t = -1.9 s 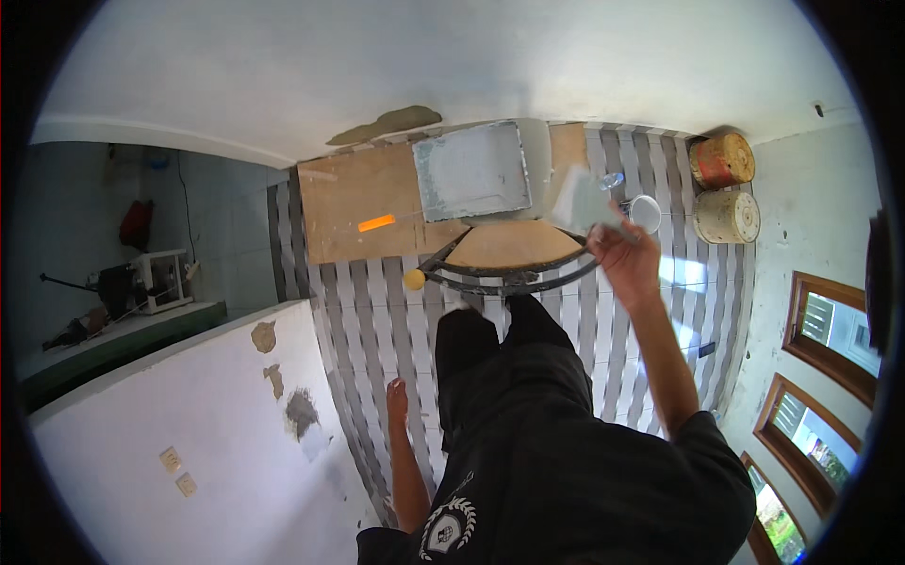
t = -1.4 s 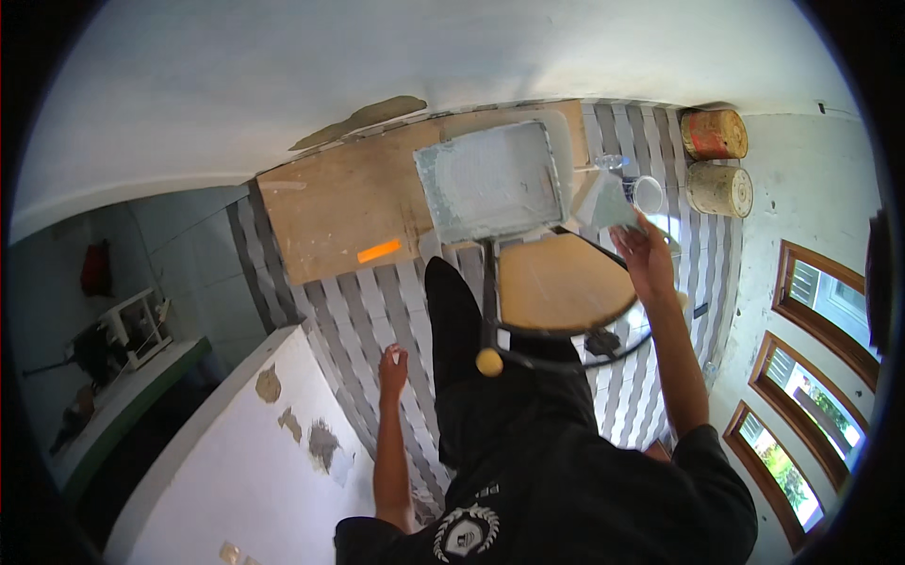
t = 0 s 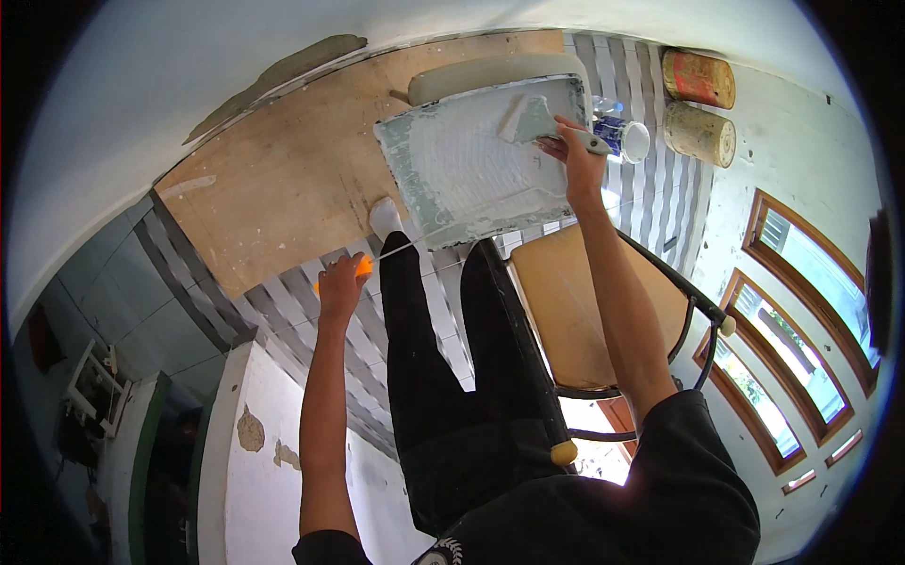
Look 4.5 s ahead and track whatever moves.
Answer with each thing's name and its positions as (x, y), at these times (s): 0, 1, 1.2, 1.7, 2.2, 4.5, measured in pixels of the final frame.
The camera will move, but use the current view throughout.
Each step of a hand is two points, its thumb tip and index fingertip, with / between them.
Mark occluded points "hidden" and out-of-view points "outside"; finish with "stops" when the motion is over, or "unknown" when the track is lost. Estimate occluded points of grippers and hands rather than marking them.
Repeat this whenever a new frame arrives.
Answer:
wide paint brush with grey-green handle: (546, 126) (545, 115) (548, 124) (545, 122) (575, 126) (558, 184)
paint roller with orange handle: (445, 227) (452, 227) (452, 224) (451, 226) (444, 217) (434, 177)
left hand: (367, 274)/(360, 254) (363, 274)/(358, 254) (365, 274)/(360, 253) (365, 278)/(359, 258) (352, 293)/(345, 273) (345, 242)/(341, 220)
right hand: (562, 125)/(556, 117) (550, 126)/(543, 110) (557, 131)/(548, 117) (558, 126)/(548, 111) (607, 119)/(589, 110) (571, 194)/(563, 189)

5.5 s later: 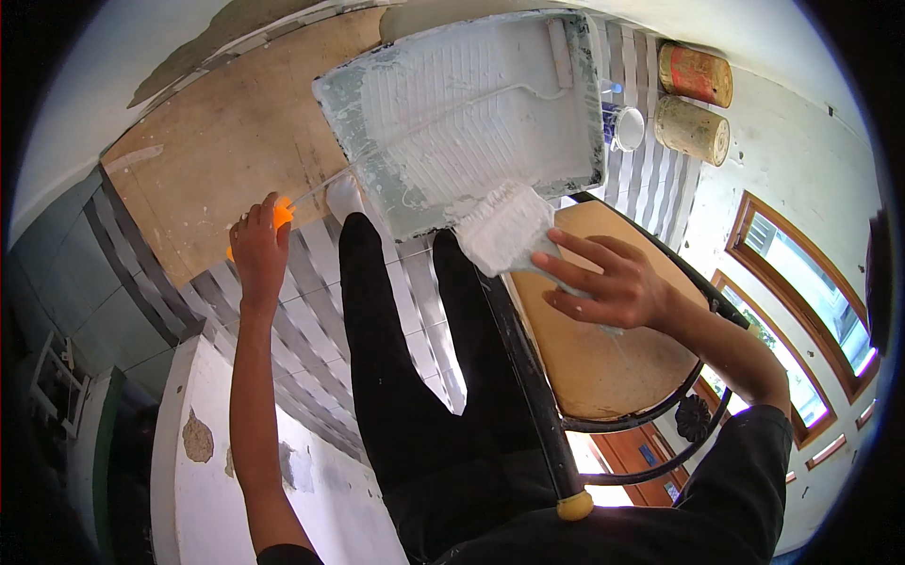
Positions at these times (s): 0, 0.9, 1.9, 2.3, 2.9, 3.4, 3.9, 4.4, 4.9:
wide paint brush with grey-green handle: (527, 246) (757, 556) outside hidden hidden hidden hidden hidden hidden
left hand: (284, 222)/(274, 193) outside outside unknown
right hand: (567, 292)/(564, 289) outside outside unknown

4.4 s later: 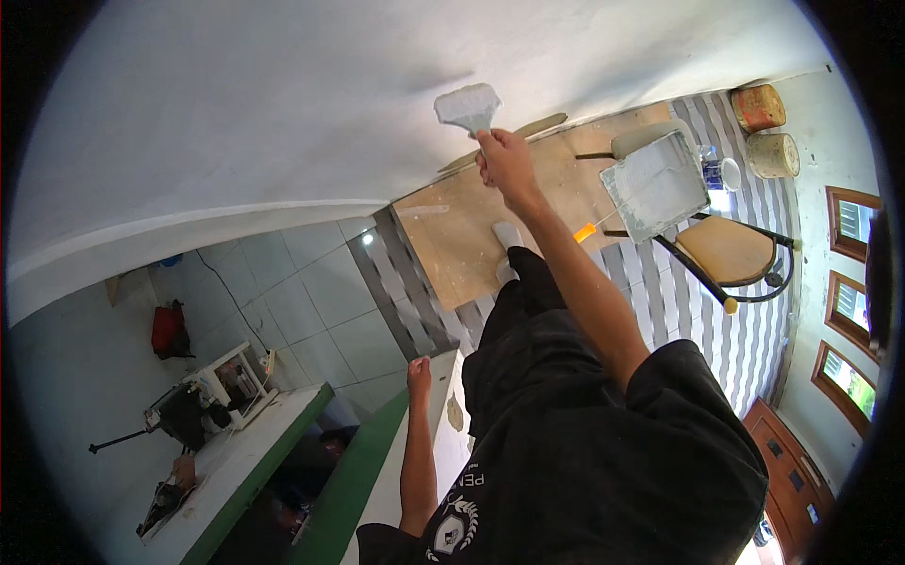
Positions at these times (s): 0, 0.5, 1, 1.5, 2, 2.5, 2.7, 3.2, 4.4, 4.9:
wide paint brush with grey-green handle: (472, 116) (442, 59) (471, 109) (490, 74) (519, 73) (513, 68) (515, 53) (611, 86) hidden (558, 70)
right hand: (477, 128)/(470, 138) (458, 85)/(443, 98) (477, 122)/(472, 132) (508, 102)/(497, 116) (525, 93)/(515, 103) (527, 64)/(526, 77) (529, 36)/(530, 54) (612, 54)/(589, 67) (602, 13)/(597, 36) (568, 85)/(555, 93)

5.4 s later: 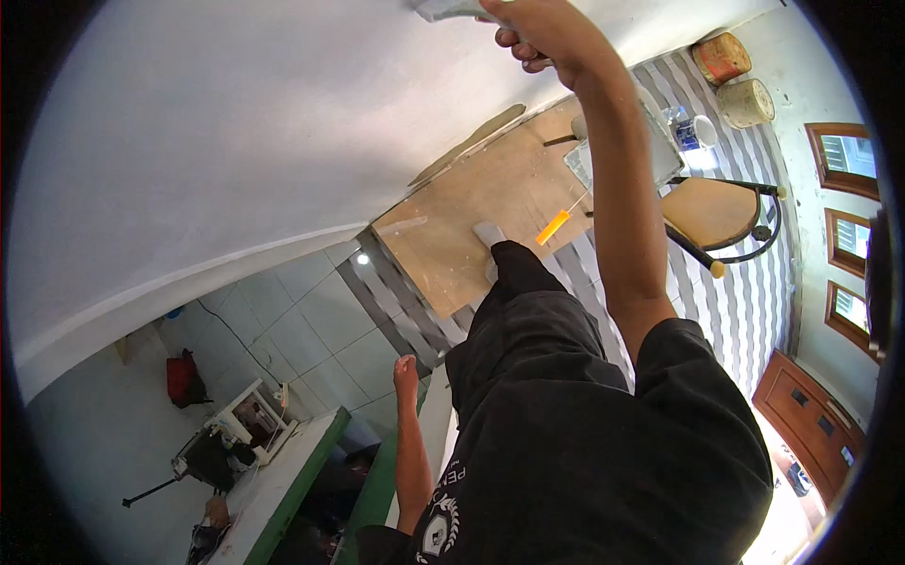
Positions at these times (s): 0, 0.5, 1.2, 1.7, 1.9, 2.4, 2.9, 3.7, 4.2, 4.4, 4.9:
wide paint brush with grey-green handle: (460, 8) (402, 3) (413, 57) (419, 74) (422, 99) (383, 68) (317, 24) (385, 103) (396, 115) (400, 137) (310, 108)
left hand: (411, 357)/(411, 354) (414, 360)/(413, 358) (417, 370)/(417, 369) (426, 366)/(424, 365) (429, 364)/(427, 364) (432, 356)/(433, 355) (439, 371)/(438, 371) (431, 381)/(430, 380) (441, 385)/(440, 385) (440, 383)/(441, 383) (434, 362)/(433, 361)
right hand: outside/(491, 30) (426, 20)/(420, 46) (427, 75)/(432, 105) (438, 95)/(441, 123) (433, 108)/(431, 129) outside (329, 28)/(356, 66) (393, 122)/(404, 140) (406, 133)/(415, 153) (406, 140)/(411, 159) (331, 96)/(331, 98)

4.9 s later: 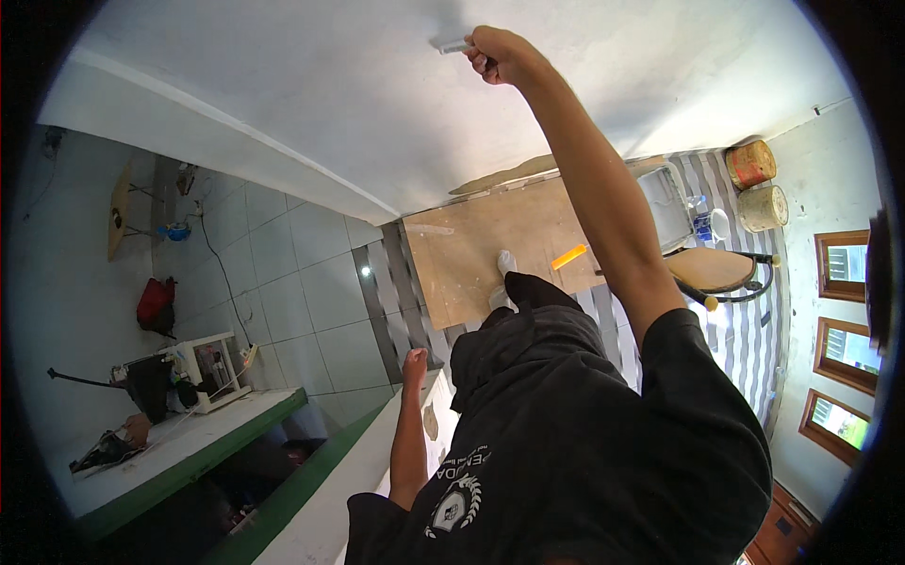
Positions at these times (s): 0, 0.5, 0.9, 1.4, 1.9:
wide paint brush with grey-green handle: (457, 47) (424, 20) (397, 1) outside (422, 2)
left hand: (424, 348)/(422, 349) (435, 359)/(434, 361) (443, 375)/(444, 378) (437, 384)/(436, 386) (415, 336)/(416, 346)
right hand: (473, 47)/(474, 47) outside (424, 25)/(423, 51) (426, 18)/(433, 45) (426, 31)/(428, 68)

